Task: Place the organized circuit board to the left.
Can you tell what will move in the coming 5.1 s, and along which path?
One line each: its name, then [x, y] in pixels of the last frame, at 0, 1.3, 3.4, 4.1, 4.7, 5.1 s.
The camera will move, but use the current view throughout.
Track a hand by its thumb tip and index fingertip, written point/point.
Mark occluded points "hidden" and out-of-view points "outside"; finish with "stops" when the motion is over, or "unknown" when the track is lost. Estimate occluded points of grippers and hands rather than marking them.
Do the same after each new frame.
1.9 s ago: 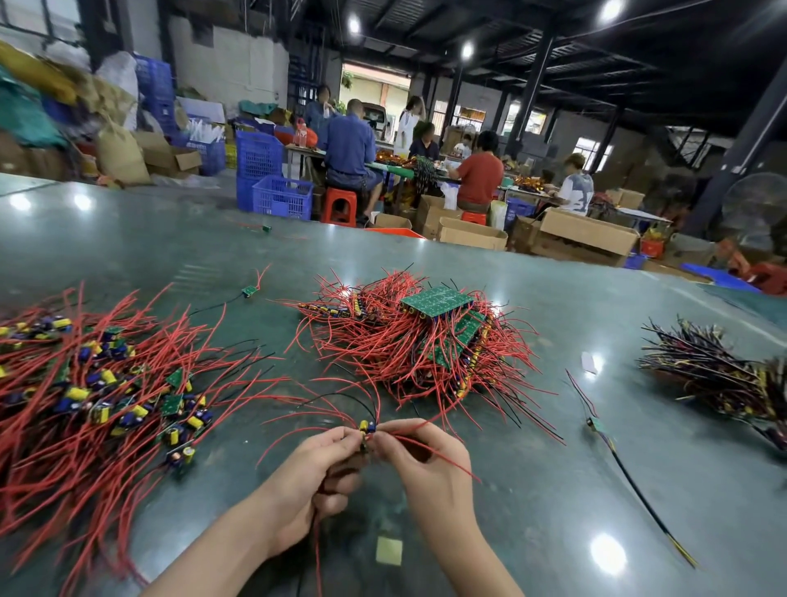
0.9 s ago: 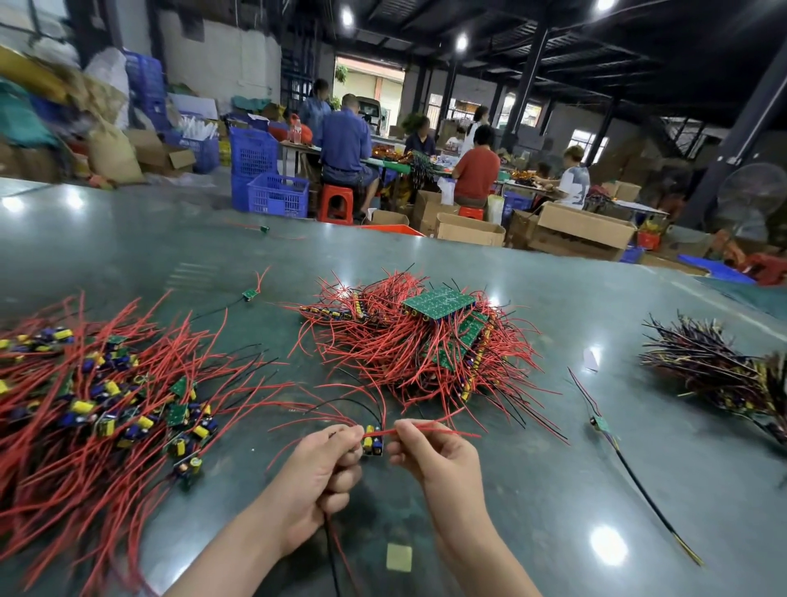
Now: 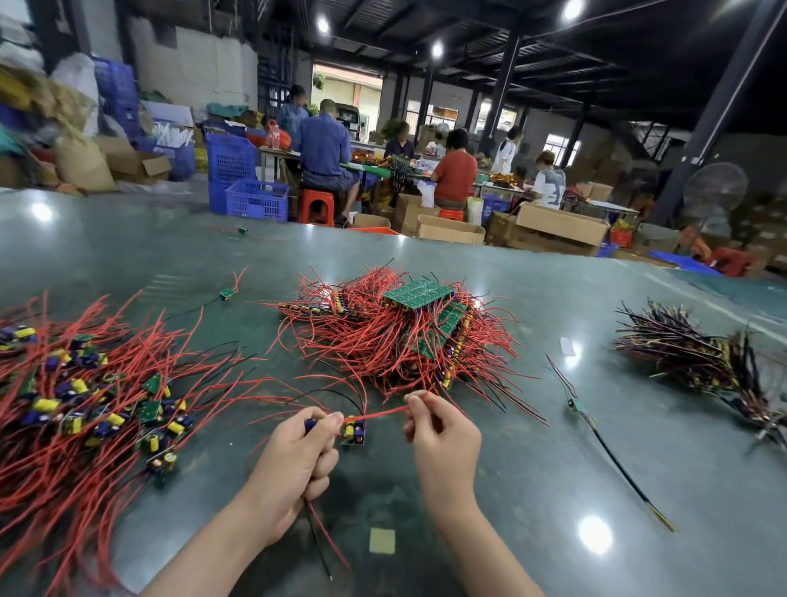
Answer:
small circuit board with red and black wires: [312, 425] [310, 413] [363, 459] [342, 460] [324, 441] [355, 437]
left hand: [338, 417]/[324, 435] [331, 422]/[322, 400] [387, 434]/[372, 475] [367, 443]/[373, 460] [352, 415]/[338, 433] [352, 444]/[346, 445]
right hand: [414, 398]/[402, 402] [364, 410]/[340, 443] [385, 410]/[383, 407] [406, 398]/[400, 404] [431, 383]/[423, 383] [453, 379]/[449, 383]

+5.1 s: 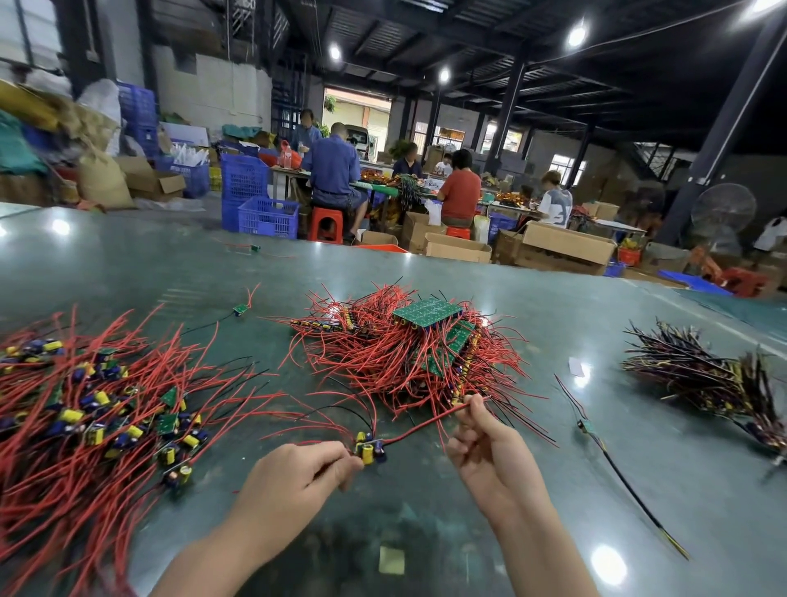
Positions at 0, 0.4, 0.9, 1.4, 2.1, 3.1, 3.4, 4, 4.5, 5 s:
small circuit board with red and black wires: [366, 453] [275, 387] [212, 394] [142, 402] stops
small circuit board with red and black wires: [362, 449] [362, 449] [352, 463] [338, 477] [343, 458] [360, 443] [360, 448] [359, 448] [356, 449] [350, 436]
small circuit board with red and black wires: [365, 438] [365, 438] [359, 453] [348, 466] [360, 450] [375, 448] [373, 453] [372, 449] [368, 456] [401, 483]
left hand: [363, 461]/[356, 462] [263, 392]/[261, 421] [221, 407]/[207, 370] [362, 473]/[352, 448] [327, 492]/[357, 441] [361, 463]/[366, 455] [360, 465]/[363, 457] [359, 463]/[361, 449] [352, 459]/[366, 450] [354, 451]/[357, 435]
right hand: [462, 397]/[458, 401] [412, 414]/[405, 405] [351, 468]/[356, 469] [384, 485]/[367, 420] [342, 474]/[343, 450] [361, 462]/[365, 449] [356, 466]/[363, 456] [360, 462]/[369, 449] [367, 459]/[363, 457] [427, 420]/[403, 410]

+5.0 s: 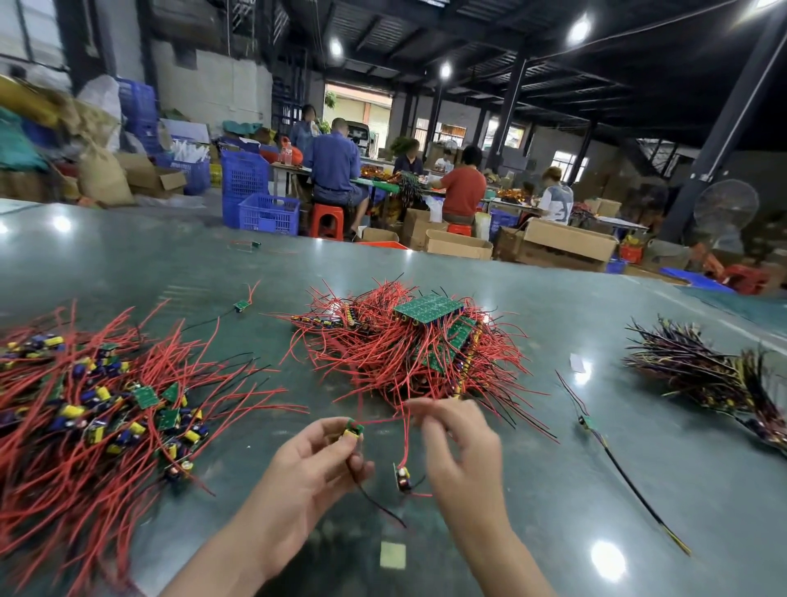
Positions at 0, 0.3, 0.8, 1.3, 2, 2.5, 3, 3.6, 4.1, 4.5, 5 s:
small circuit board with red and black wires: [352, 431] [354, 430] [378, 440] [388, 460] [354, 484] [341, 473] [352, 477] [363, 488] [366, 489] [325, 412] [384, 437]
left hand: [356, 446]/[359, 430] [369, 441]/[371, 422] [370, 450]/[383, 448] [389, 499]/[385, 473] [386, 452]/[376, 488] [366, 439]/[354, 480] [372, 446]/[362, 487] [385, 456]/[368, 499] [386, 459]/[371, 504] [322, 419]/[339, 398] [383, 476]/[393, 420]
right hand: [429, 415]/[405, 405] [375, 439]/[358, 436] [388, 420]/[368, 420] [391, 417]/[373, 435] [390, 434]/[386, 433] [397, 428]/[381, 418] [411, 417]/[411, 417] [442, 403]/[449, 406] [455, 398]/[459, 399] [438, 399]/[424, 402] [391, 413]/[371, 416]

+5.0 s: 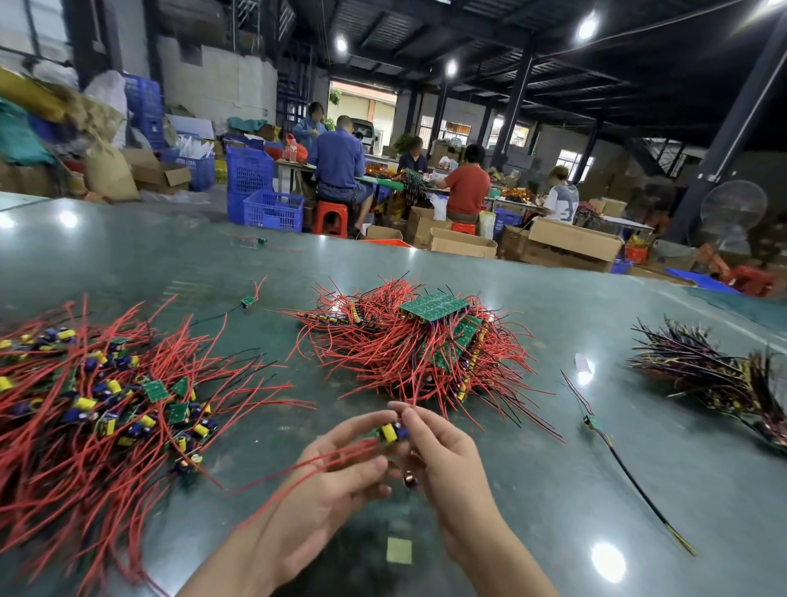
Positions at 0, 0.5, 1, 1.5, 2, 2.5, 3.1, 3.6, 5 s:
small circuit board with red and black wires: [391, 433] [385, 467] [385, 469] [380, 471] [377, 474] [347, 469] [273, 439] [220, 418] [220, 418]
small circuit board with red and black wires: [409, 478] [409, 478] [409, 478] [409, 478] [409, 478] [409, 478] [409, 478] [349, 479] [381, 465]
left hand: [390, 472]/[401, 417] [391, 456]/[396, 469] [390, 457]/[381, 464] [395, 466]/[375, 475] [389, 468]/[369, 479] [366, 465]/[344, 475] [247, 411]/[245, 385] [358, 483]/[356, 449] [383, 480]/[386, 472]
right hand: [399, 410]/[378, 412] [373, 443]/[373, 435] [379, 434]/[391, 445] [400, 421]/[399, 424] [450, 397]/[444, 406] [463, 393]/[455, 405] [431, 410]/[417, 440] [422, 401]/[393, 426] [381, 445]/[386, 446]

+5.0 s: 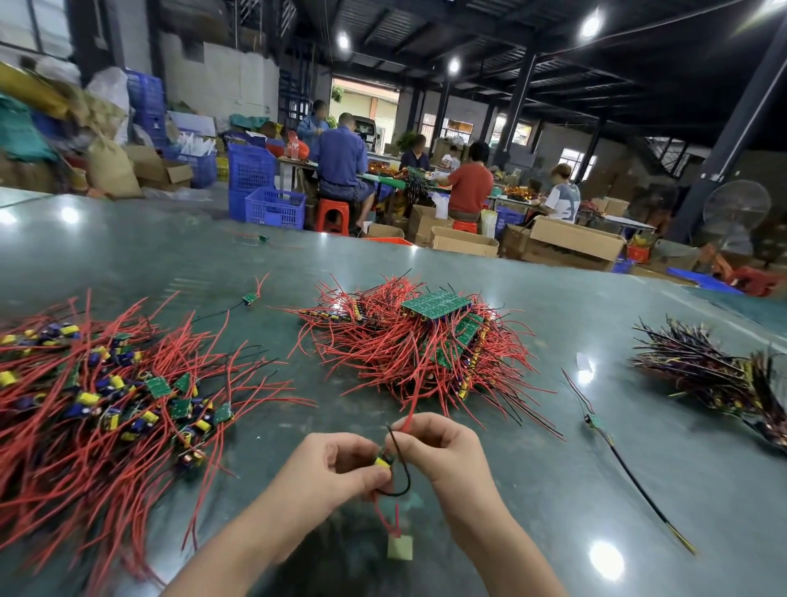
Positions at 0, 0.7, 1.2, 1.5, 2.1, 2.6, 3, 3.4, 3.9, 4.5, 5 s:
small circuit board with red and black wires: [384, 462] [391, 478] [391, 487] [393, 484] [337, 423] [406, 455] [395, 461] [378, 450] [373, 440] [367, 472] [365, 460]
left hand: [385, 476]/[388, 469] [399, 491]/[403, 489] [396, 499]/[402, 500] [401, 503]/[403, 501] [349, 438]/[344, 416] [371, 455]/[375, 449] [403, 479]/[398, 468] [394, 462]/[387, 456] [386, 456]/[372, 444] [375, 460]/[381, 471] [387, 436]/[378, 492]
right hand: [383, 442]/[388, 443] [399, 425]/[407, 425] [449, 395]/[446, 399] [461, 393]/[467, 391] [399, 443]/[394, 418] [406, 418]/[404, 413] [381, 432]/[380, 424] [383, 435]/[378, 415] [369, 445]/[361, 427] [382, 432]/[380, 429] [389, 427]/[390, 430]

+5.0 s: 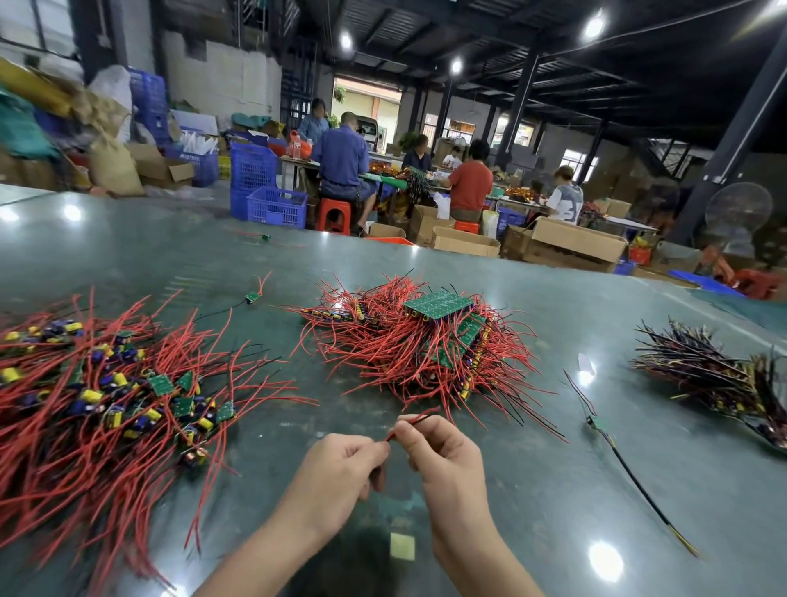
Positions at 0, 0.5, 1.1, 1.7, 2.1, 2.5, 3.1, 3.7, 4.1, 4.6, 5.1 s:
small circuit board with red and black wires: [368, 459] [358, 454] [342, 457] [338, 456] [323, 451] [334, 457] [326, 457] [326, 457] hidden hidden hidden
left hand: [389, 436]/[380, 492] [378, 438]/[374, 477] [372, 431]/[353, 484] [373, 441]/[356, 486] [356, 434]/[340, 481] [366, 442]/[353, 487] [363, 444]/[337, 483] [364, 443]/[333, 478] [243, 367]/[237, 396] [218, 417]/[237, 368] [241, 405]/[245, 344]
right hand: [392, 427]/[392, 429] [407, 415]/[393, 425] [439, 399]/[428, 408] [457, 393]/[452, 403] [473, 386]/[463, 392] [416, 402]/[388, 398] [426, 408]/[404, 416] [439, 401]/[423, 404] [447, 397]/[436, 394] [443, 411]/[433, 402] [453, 427]/[445, 417]

